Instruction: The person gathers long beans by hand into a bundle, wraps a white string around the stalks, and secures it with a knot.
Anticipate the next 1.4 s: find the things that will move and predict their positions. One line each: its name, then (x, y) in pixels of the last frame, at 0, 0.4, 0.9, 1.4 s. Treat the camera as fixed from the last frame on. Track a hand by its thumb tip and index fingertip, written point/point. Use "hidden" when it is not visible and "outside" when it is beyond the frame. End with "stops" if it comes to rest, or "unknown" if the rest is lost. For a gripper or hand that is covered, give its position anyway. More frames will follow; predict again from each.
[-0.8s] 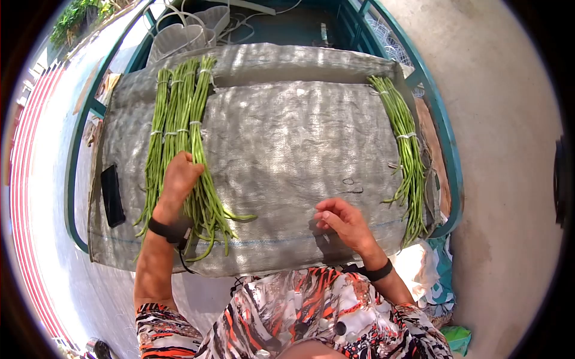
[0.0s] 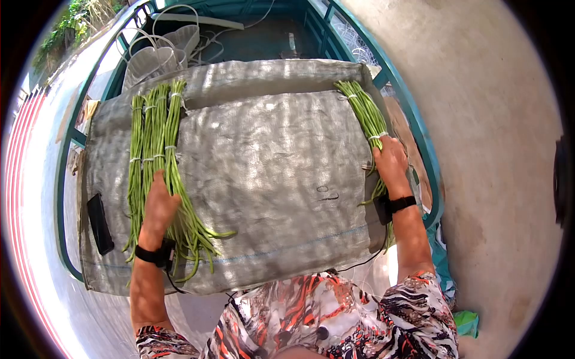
tied bundle of long green beans: (377, 144) (371, 142) (351, 146) (339, 145)
left hand: (172, 192)/(163, 170) (263, 215)/(258, 184) (313, 162)/(312, 162) (297, 159)/(306, 157)
right hand: (376, 148)/(383, 142) (369, 147)/(378, 139) (347, 168)/(346, 161) (345, 156)/(345, 150)

